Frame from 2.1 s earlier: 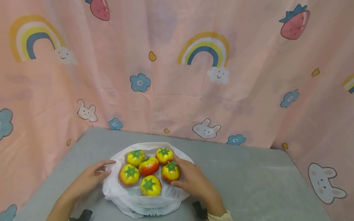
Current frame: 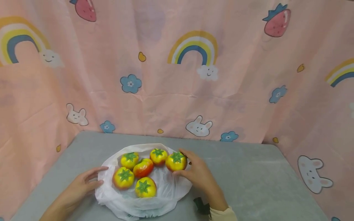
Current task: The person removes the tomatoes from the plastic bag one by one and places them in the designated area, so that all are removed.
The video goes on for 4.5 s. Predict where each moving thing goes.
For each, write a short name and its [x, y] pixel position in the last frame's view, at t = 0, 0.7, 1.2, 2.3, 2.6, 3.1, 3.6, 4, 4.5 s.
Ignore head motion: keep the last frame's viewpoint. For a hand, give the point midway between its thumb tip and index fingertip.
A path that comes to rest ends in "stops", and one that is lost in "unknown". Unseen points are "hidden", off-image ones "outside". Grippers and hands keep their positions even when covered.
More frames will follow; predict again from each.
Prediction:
yellow-red tomato: [176, 161] [194, 155] [199, 157] stops
right hand: [181, 160] [200, 153] [206, 155] [208, 157] [209, 156] [207, 154] [187, 157] [173, 165] [153, 184]

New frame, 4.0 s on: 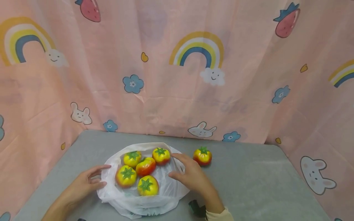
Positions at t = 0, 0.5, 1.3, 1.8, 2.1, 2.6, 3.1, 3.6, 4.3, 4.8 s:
yellow-red tomato: [148, 186] [148, 186] [148, 186] [153, 180] [156, 175] [157, 173] [166, 170] [172, 167] [181, 162] [194, 160]
right hand: [175, 164] [155, 182] [152, 187] [157, 180] [160, 175] [162, 173] [171, 169] [176, 166] [185, 161] [198, 158]

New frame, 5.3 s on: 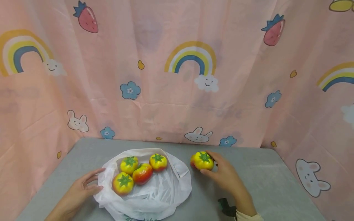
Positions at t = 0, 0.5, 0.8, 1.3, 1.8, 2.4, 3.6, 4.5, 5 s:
yellow-red tomato: [204, 161] [213, 156] [218, 157] [219, 160] [218, 162] stops
right hand: [208, 159] [217, 155] [222, 155] [223, 158] [222, 161] [224, 162] [197, 158] [176, 156] [165, 158]

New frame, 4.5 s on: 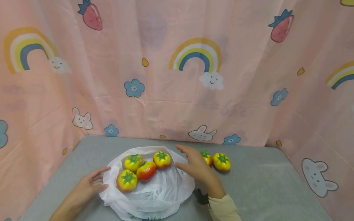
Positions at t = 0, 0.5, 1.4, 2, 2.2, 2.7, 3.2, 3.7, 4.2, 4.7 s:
yellow-red tomato: [162, 160] [162, 160] [161, 161] [163, 164] [163, 164] [164, 163] [167, 163] [170, 166] [173, 166] [178, 166]
right hand: [179, 154] [168, 157] [165, 160] [167, 163] [168, 164] [169, 163] [171, 162] [175, 165] [177, 165] [182, 165]

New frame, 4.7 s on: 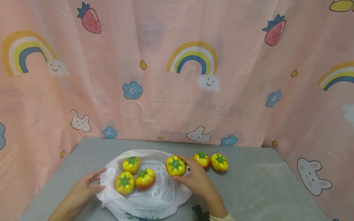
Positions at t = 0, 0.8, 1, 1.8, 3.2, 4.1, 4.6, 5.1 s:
yellow-red tomato: [176, 166] [189, 165] [192, 165] [197, 163] [214, 159] [229, 160] [236, 158] [237, 161]
right hand: [180, 165] [193, 164] [195, 164] [201, 163] [217, 159] [234, 160] [241, 157] [241, 161]

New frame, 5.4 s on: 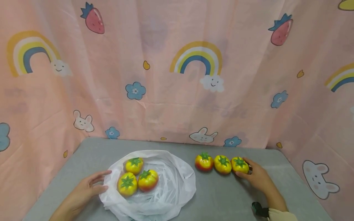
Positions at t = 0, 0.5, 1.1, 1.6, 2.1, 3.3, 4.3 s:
right hand: [243, 164] [245, 163] [228, 162] [187, 168] [165, 171] [156, 178] [154, 184]

